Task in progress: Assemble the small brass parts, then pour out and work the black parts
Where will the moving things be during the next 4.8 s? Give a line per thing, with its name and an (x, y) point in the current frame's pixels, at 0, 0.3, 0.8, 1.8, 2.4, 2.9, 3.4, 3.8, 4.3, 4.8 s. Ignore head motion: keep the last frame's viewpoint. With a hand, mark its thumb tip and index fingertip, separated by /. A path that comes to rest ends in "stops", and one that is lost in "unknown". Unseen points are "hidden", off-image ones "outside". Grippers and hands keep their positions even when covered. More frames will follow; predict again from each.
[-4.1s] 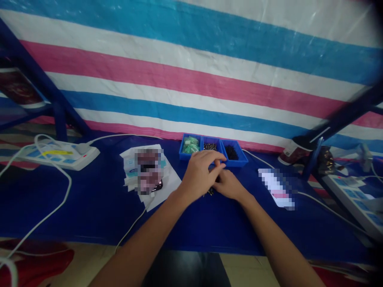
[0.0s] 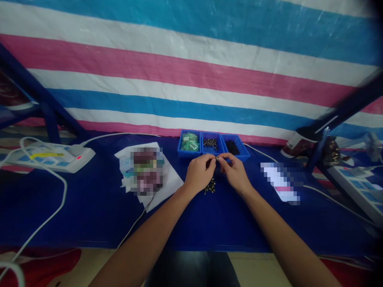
left hand: (215, 160)/(218, 161) (215, 160)/(217, 163) (215, 162)/(215, 165) (216, 163)/(217, 165) (213, 163)/(212, 165) (204, 153)/(204, 156) (203, 155)/(204, 156) (205, 158)/(206, 160) (210, 161)/(212, 161) (214, 162)/(217, 163)
right hand: (219, 159)/(217, 160) (218, 160)/(216, 161) (219, 161)/(215, 162) (218, 162)/(216, 162) (217, 161)/(215, 167) (221, 157)/(224, 158) (216, 171)/(212, 169) (214, 173)/(211, 172) (220, 162)/(217, 160) (218, 161)/(215, 160)

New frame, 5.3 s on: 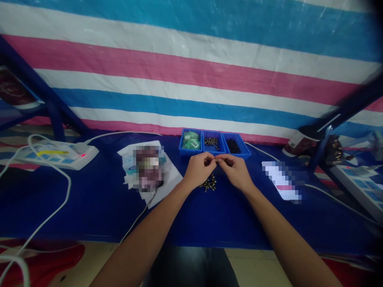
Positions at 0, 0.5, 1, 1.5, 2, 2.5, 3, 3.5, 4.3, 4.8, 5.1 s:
left hand: (215, 161)/(216, 162) (212, 161)/(211, 161) (209, 154)/(208, 159) (205, 162)/(207, 161) (206, 165)/(208, 164) (212, 163)/(214, 160) (216, 162)/(217, 164) (216, 162)/(215, 166) (216, 159)/(215, 165) (204, 151)/(204, 158) (203, 159)/(205, 160)
right hand: (218, 160)/(215, 159) (216, 164)/(213, 160) (216, 161)/(218, 170) (215, 168)/(210, 162) (214, 169)/(210, 169) (219, 160)/(215, 158) (216, 159)/(218, 162) (217, 160)/(218, 164) (217, 160)/(217, 160) (219, 158)/(220, 160) (214, 169)/(212, 166)

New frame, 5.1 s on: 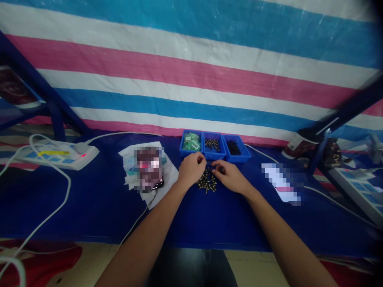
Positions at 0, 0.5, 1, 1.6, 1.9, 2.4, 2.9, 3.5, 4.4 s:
left hand: (204, 161)/(205, 162) (206, 168)/(207, 169) (207, 167)/(207, 167) (217, 162)/(215, 168) (216, 162)/(215, 167) (216, 158)/(214, 166) (215, 156)/(212, 166) (203, 153)/(203, 157) (210, 160)/(210, 160)
right hand: (214, 170)/(212, 167) (213, 173)/(210, 173) (213, 172)/(210, 171) (215, 167)/(215, 162) (215, 167)/(216, 162) (217, 163)/(215, 162) (216, 164)/(214, 162) (220, 169)/(217, 167) (218, 165)/(215, 166)

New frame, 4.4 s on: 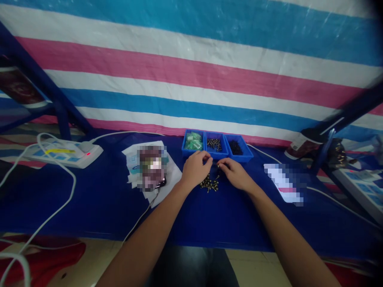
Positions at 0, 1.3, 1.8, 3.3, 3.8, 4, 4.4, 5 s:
left hand: (212, 159)/(212, 160) (217, 162)/(216, 165) (214, 160)/(211, 165) (221, 166)/(221, 161) (221, 164)/(221, 162) (219, 164)/(221, 162) (218, 166)/(219, 164) (219, 167)/(218, 165)

